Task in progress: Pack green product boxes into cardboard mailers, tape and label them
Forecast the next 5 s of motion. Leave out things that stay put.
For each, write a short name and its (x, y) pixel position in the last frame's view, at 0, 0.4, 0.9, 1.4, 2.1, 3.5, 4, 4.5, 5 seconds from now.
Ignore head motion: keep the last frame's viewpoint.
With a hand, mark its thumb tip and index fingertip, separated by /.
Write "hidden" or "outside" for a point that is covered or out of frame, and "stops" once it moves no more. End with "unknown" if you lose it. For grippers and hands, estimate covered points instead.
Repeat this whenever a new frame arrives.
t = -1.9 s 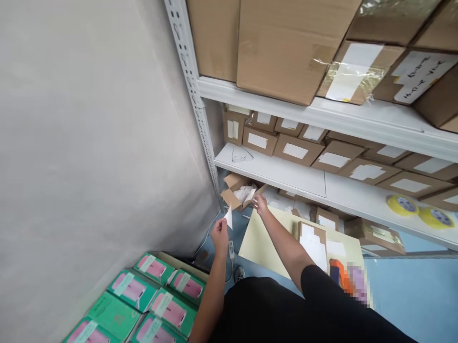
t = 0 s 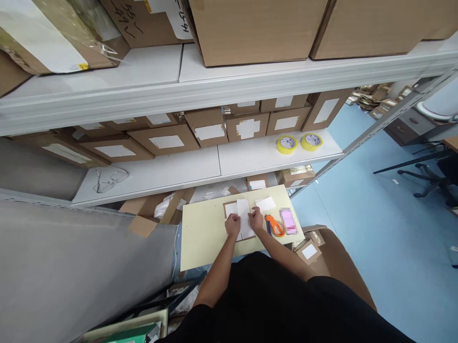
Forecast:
taped cardboard mailer: (240, 220) (240, 220) (240, 220) (240, 220) (214, 227) (344, 254) (319, 272) stops
left hand: (238, 218)/(238, 219) (239, 218)/(239, 218) (240, 217)/(240, 214) (244, 214)/(242, 204) (205, 224)/(200, 212) (344, 252)/(339, 233) (323, 230)/(322, 221) (258, 216)/(256, 203) (231, 222)/(229, 210)
right hand: (250, 214)/(251, 209) (249, 214)/(251, 210) (248, 214)/(254, 212) (246, 220)/(246, 219) (218, 232)/(220, 221) (366, 280)/(372, 275) (361, 246)/(357, 239) (290, 225)/(292, 211) (271, 224)/(274, 209)

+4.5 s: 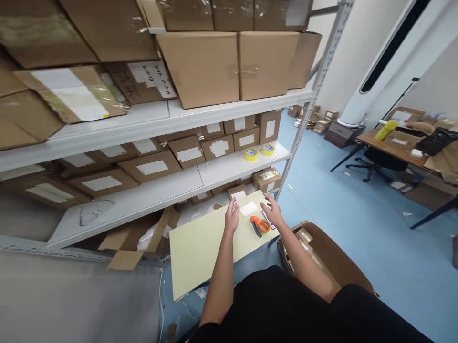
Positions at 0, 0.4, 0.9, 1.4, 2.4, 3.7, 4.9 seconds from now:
orange and blue tape dispenser: (260, 226) (260, 226) (260, 223) (260, 227) (230, 204) (230, 165) hidden
left hand: (238, 205)/(235, 198) (217, 217)/(214, 210) (242, 241)/(239, 236) (243, 240)/(241, 235) (218, 199)/(222, 200) (218, 193)/(207, 185) outside
right hand: (262, 204)/(262, 195) (250, 210)/(250, 199) (256, 232)/(258, 227) (259, 233)/(260, 228) (231, 217)/(234, 210) (237, 168)/(233, 164) (159, 306)/(151, 302)

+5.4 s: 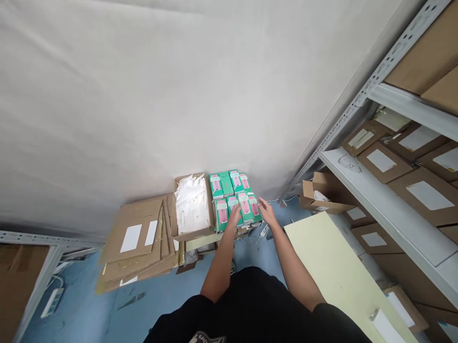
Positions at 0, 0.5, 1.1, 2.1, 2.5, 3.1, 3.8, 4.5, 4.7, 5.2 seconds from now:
green product box: (245, 206) (247, 209) (243, 204) (274, 204) (316, 232) (339, 262) (326, 264) (339, 262) stops
left hand: (241, 206)/(241, 203) (248, 203)/(249, 206) (246, 213)/(243, 202) (272, 216)/(273, 203) (325, 248)/(326, 233) (354, 276)/(359, 266) (339, 262)/(342, 257) (356, 255)/(355, 252) (357, 265)/(365, 259) (349, 261)/(366, 266)
right hand: (257, 203)/(257, 196) (253, 205)/(250, 202) (250, 208)/(248, 200) (277, 215)/(281, 204) (331, 249)/(336, 239) (368, 285)/(373, 277) (342, 267)/(343, 265) (355, 268)/(365, 264) (339, 265)/(344, 259) (346, 270)/(358, 265)

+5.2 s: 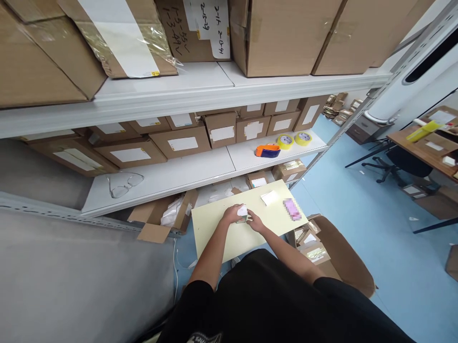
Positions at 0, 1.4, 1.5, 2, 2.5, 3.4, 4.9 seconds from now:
green product box: (243, 212) (242, 213) (241, 216) (243, 214) (244, 215) (244, 215) (243, 223)
pale blue tumbler: hidden hidden hidden (243, 214) (244, 213) (249, 193) (244, 192)
left hand: (241, 218)/(244, 204) (241, 214)/(239, 205) (239, 214)/(237, 203) (242, 223)/(241, 207) (244, 222)/(239, 208) (248, 225)/(239, 208) (249, 186)/(227, 162)
right hand: (248, 222)/(244, 209) (246, 218)/(245, 210) (245, 217)/(246, 209) (249, 213)/(248, 205) (249, 215)/(247, 212) (251, 180)/(258, 178) (245, 213)/(256, 181)

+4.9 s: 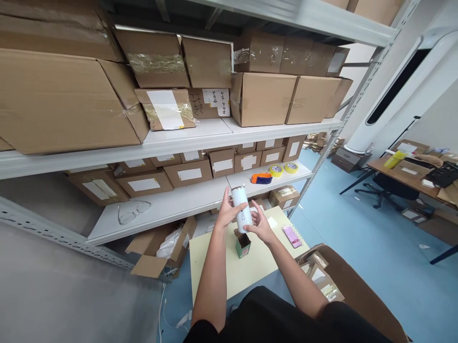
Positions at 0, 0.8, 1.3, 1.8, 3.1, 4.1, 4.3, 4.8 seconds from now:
pale blue tumbler: (242, 210) (246, 210) (245, 209) (246, 212) (244, 231) hidden hidden hidden
left hand: (246, 203)/(228, 186) (249, 205)/(230, 190) (246, 203)/(232, 190) (244, 198)/(239, 192) (245, 232)/(244, 219) (243, 242)/(240, 233) (242, 245)/(240, 235) (242, 244)/(242, 236)
right hand: (244, 228)/(252, 200) (244, 228)/(258, 201) (247, 224)/(257, 201) (245, 227)/(256, 204) (252, 236)/(254, 242) (247, 248)/(245, 241) (249, 244)/(250, 235) (248, 242)/(248, 237)

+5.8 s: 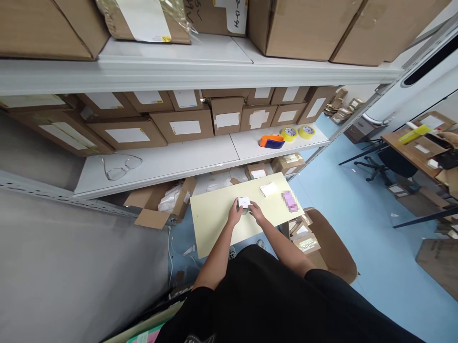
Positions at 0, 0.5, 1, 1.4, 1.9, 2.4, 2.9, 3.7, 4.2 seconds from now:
orange and blue tape dispenser: (272, 142) (272, 142) (272, 142) (272, 142) (272, 142) (271, 139) (259, 160) (281, 208) (294, 211)
green product box: (244, 205) (218, 202) (203, 201) stops
left hand: (243, 206)/(239, 197) (216, 200)/(211, 196) (200, 200)/(196, 195) (198, 197)/(195, 194) (254, 174)/(248, 165) (264, 180)/(258, 172) (239, 194)/(234, 187) (250, 221)/(246, 215) (238, 238)/(231, 234)
right hand: (249, 205)/(248, 202) (221, 200)/(220, 199) (204, 199)/(205, 196) (216, 193)/(216, 189) (268, 169)/(267, 162) (272, 145)/(268, 139) (261, 170)/(256, 165) (278, 210)/(280, 208) (261, 206)/(257, 201)

